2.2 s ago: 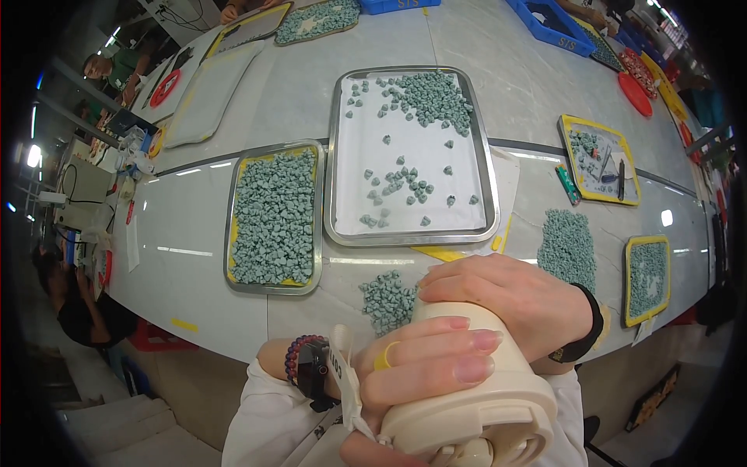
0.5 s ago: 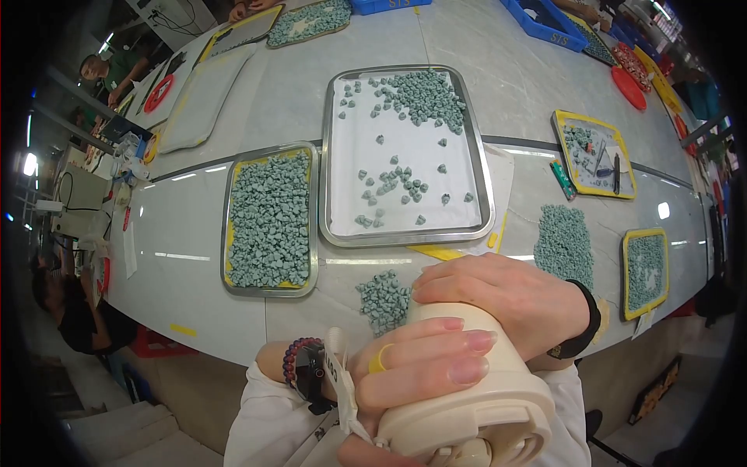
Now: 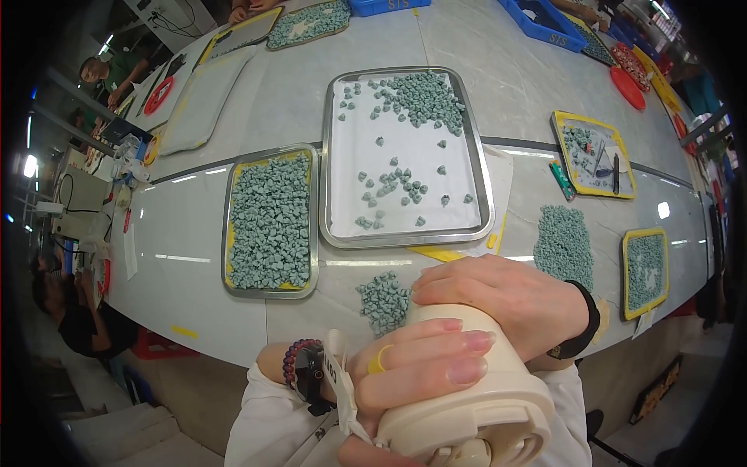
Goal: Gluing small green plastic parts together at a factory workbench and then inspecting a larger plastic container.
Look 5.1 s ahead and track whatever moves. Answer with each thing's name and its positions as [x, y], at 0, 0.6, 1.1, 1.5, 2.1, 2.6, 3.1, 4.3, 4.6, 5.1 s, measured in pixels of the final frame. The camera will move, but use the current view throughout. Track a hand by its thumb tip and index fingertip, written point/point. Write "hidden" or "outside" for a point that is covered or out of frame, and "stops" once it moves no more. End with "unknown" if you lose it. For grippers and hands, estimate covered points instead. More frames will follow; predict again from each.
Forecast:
cream lidded coffee tumbler: [462, 385] [451, 394] [426, 427] [416, 420] [416, 415] [417, 416] [417, 397] [402, 398] [423, 393] [423, 397]
right hand: [458, 356]/[426, 299] [451, 375]/[407, 297] [441, 383]/[399, 311] [433, 382]/[390, 296] [435, 378]/[387, 304] [440, 372]/[395, 303] [434, 368]/[387, 289] [415, 372]/[368, 284] [431, 374]/[389, 291] [429, 382]/[387, 299]

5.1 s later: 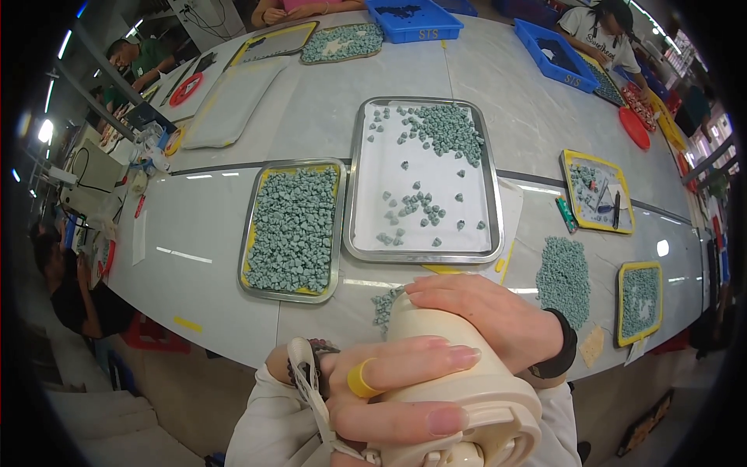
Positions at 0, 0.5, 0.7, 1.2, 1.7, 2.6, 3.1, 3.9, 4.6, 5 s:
cream lidded coffee tumbler: [448, 381] [449, 381] [449, 380] [448, 389] [443, 396] [410, 465] [396, 421] [423, 398] [492, 347] [404, 364]
left hand: [437, 444]/[455, 414] [494, 461]/[419, 466] outside [444, 442]/[441, 415] outside/[523, 405] outside/[401, 401] [338, 377]/[360, 331] [401, 379]/[433, 332] [314, 386]/[326, 246] [411, 444]/[317, 324]
right hand: [446, 377]/[419, 297] [446, 375]/[420, 298] [446, 375]/[419, 297] [440, 377]/[419, 304] [409, 435]/[412, 340] outside/[433, 449] [407, 465]/[428, 417] [428, 418]/[457, 368] [453, 396]/[457, 354] [404, 396]/[408, 321]

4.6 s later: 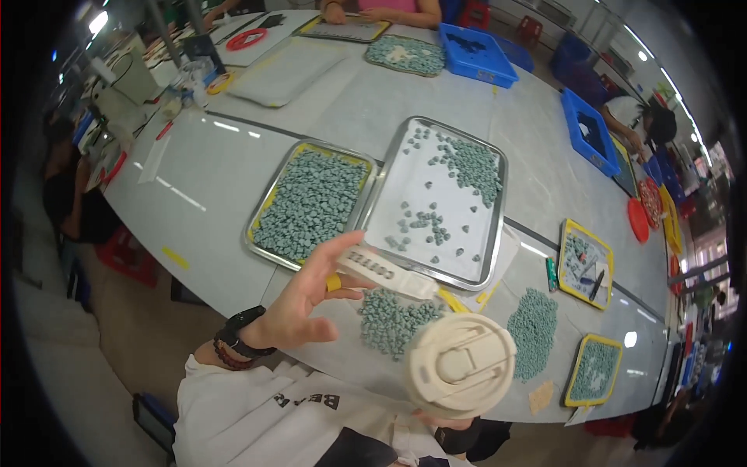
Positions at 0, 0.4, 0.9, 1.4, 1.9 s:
cream lidded coffee tumbler: [460, 369] [396, 353] [163, 136] [171, 124] [175, 125]
left hand: [337, 343]/[363, 232] [386, 424]/[348, 292] [163, 126]/[129, 117] [181, 104]/[143, 114] [184, 108]/[147, 115]
right hand: [413, 402]/[427, 366] [377, 385]/[402, 321] [414, 355]/[437, 314] [451, 323]/[466, 297] [436, 331]/[450, 300]

